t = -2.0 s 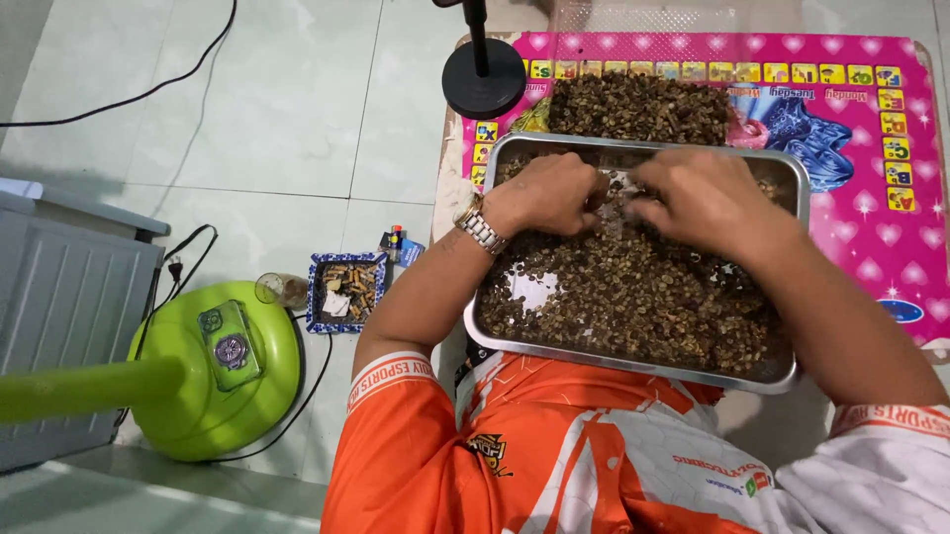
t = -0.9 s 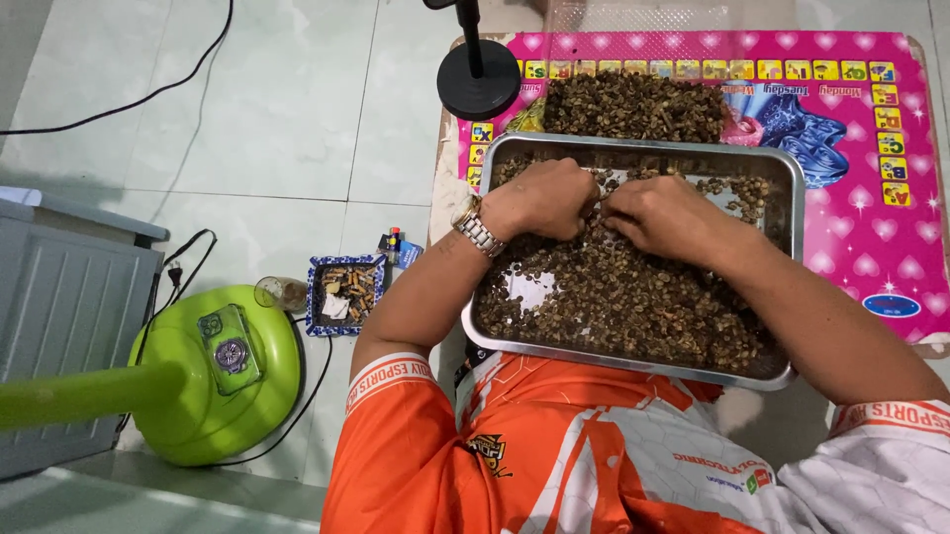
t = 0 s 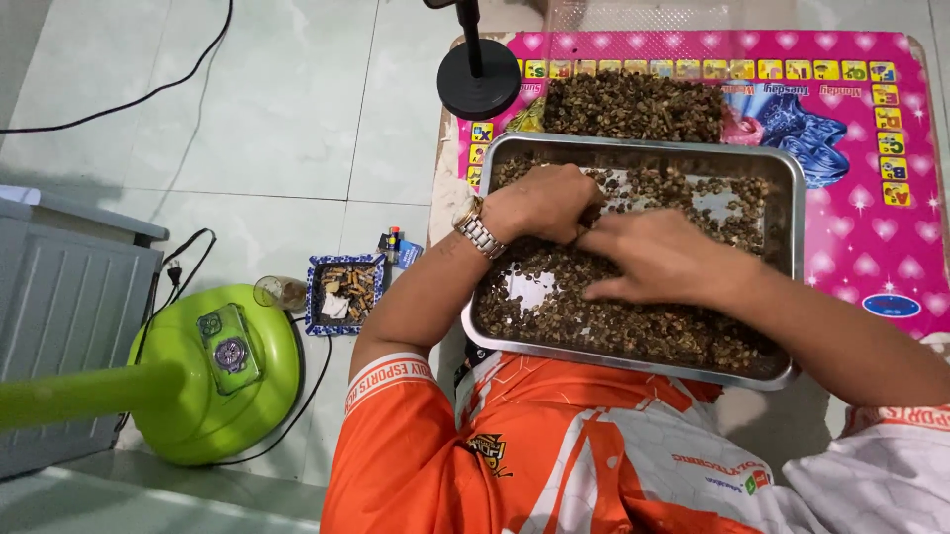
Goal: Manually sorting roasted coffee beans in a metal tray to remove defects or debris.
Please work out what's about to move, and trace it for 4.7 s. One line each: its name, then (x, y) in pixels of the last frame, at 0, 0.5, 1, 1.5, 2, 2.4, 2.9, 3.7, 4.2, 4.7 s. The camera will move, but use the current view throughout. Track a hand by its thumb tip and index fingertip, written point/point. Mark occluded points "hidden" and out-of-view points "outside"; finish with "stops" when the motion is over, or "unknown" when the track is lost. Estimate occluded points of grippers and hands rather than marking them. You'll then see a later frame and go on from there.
left hand: (581, 231)/(577, 221) (579, 223)/(575, 217) (571, 215)/(577, 214) (579, 222)/(578, 222) (583, 228)/(580, 224) (557, 245)/(559, 242) (554, 248)/(558, 249) (572, 242)/(578, 235) (576, 205)/(578, 225) (567, 233)/(571, 232)
right hand: (591, 284)/(592, 245) (605, 253)/(590, 258) (652, 125)/(648, 91) unknown

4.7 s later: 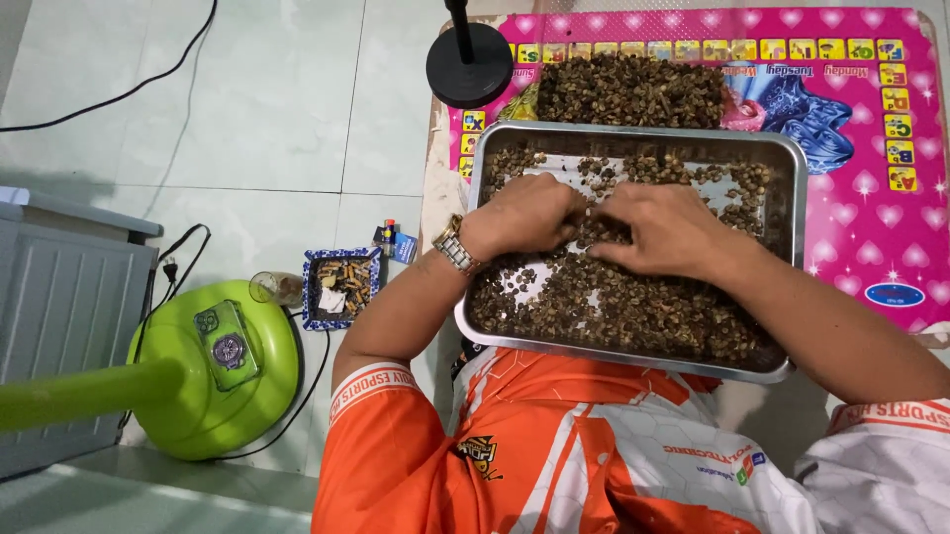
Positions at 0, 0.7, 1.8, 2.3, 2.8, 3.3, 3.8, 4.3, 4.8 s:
left hand: (565, 230)/(568, 229) (575, 210)/(574, 214) (565, 237)/(567, 231) (579, 221)/(577, 223) (581, 222)/(571, 224) (579, 206)/(574, 210) (578, 240)/(573, 233) (572, 221)/(573, 230) (574, 231)/(580, 225)
right hand: (595, 242)/(601, 215) (603, 224)/(609, 225) (596, 272)/(596, 243) (605, 251)/(598, 240) (599, 262)/(590, 242) (592, 263)/(592, 256) (610, 240)/(605, 241) (627, 220)/(608, 230) (594, 285)/(589, 257)

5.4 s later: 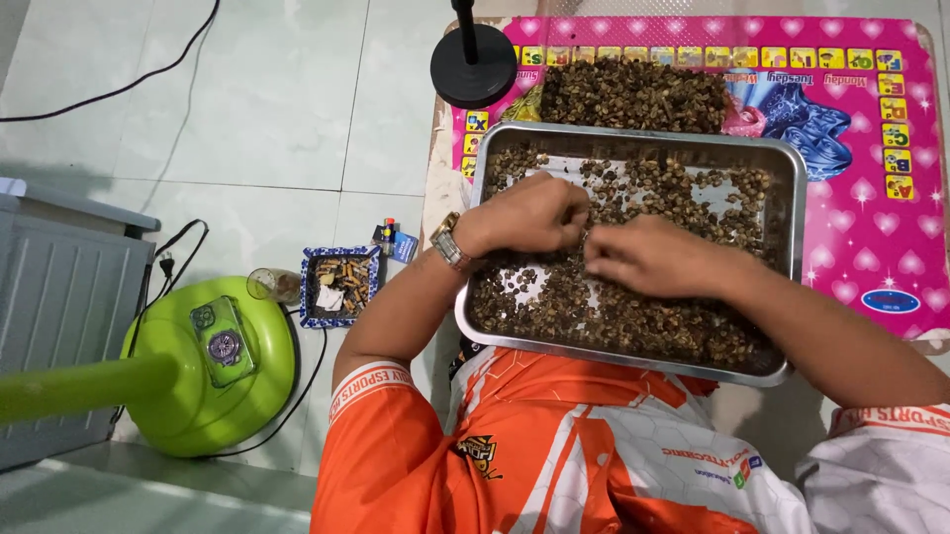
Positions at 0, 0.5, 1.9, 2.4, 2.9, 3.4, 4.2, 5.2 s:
small handful of roasted coffee beans: hidden hidden (642, 267) hidden hidden hidden hidden (625, 235)
left hand: (572, 229)/(572, 231) (576, 264)/(577, 259) (572, 266)/(563, 261) (583, 231)/(572, 232) (579, 225)/(574, 207) (573, 211)/(568, 195) (568, 202)/(561, 202) (587, 210)/(576, 220)
right hand: (598, 260)/(598, 263) (619, 228)/(619, 243) (639, 266)/(626, 271) (581, 309)/(575, 296) (618, 243)/(619, 256) (597, 262)/(595, 261) (600, 265)/(592, 265) (603, 251)/(604, 244)

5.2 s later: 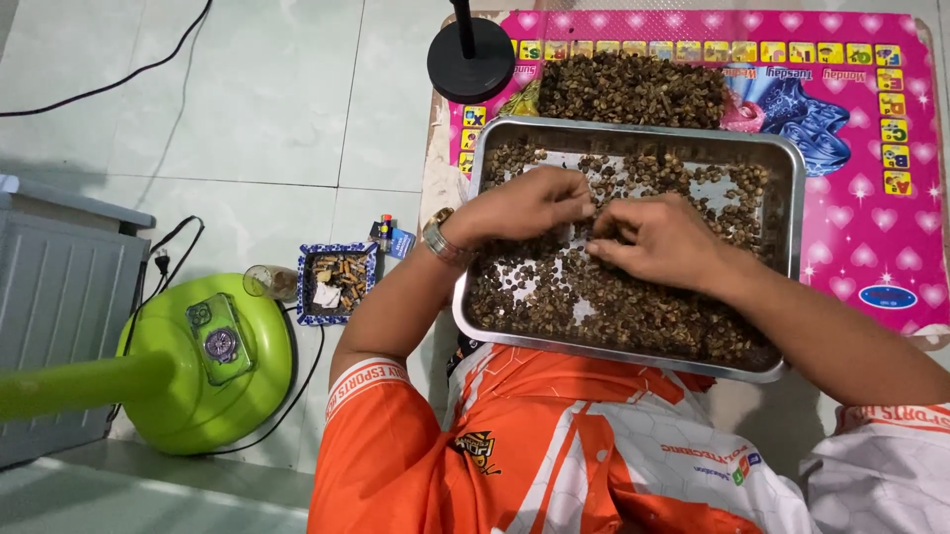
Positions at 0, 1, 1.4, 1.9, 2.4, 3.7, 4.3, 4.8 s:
left hand: (586, 208)/(574, 217) (560, 228)/(556, 228) (569, 221)/(566, 227) (566, 233)/(567, 229) (560, 257)/(558, 250) (583, 232)/(575, 236) (565, 221)/(568, 218) (565, 254)/(564, 248)
right hand: (601, 249)/(603, 242) (609, 238)/(610, 246) (621, 220)/(616, 236) (601, 272)/(591, 259) (607, 274)/(606, 262) (600, 279)/(593, 264) (604, 258)/(608, 264) (622, 255)/(606, 256)

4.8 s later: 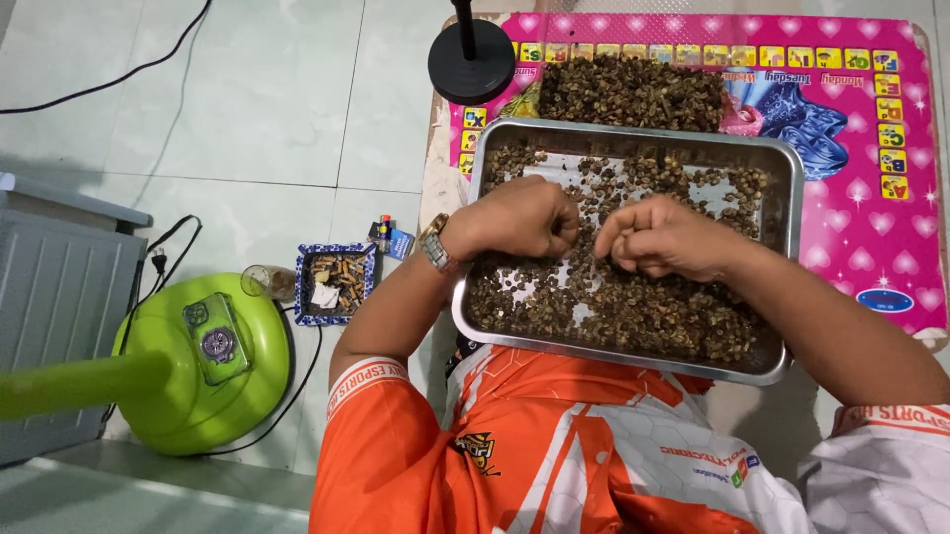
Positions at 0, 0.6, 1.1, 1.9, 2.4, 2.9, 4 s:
left hand: (564, 253)/(564, 247) (508, 292)/(499, 276) (544, 267)/(539, 258) (578, 208)/(579, 210) (557, 234)/(561, 223) (560, 249)/(556, 241) (571, 234)/(559, 231)
right hand: (621, 254)/(606, 256) (586, 295)/(570, 274) (591, 279)/(587, 274) (602, 254)/(607, 238) (607, 241)/(605, 242) (638, 202)/(636, 229) (601, 252)/(599, 253)

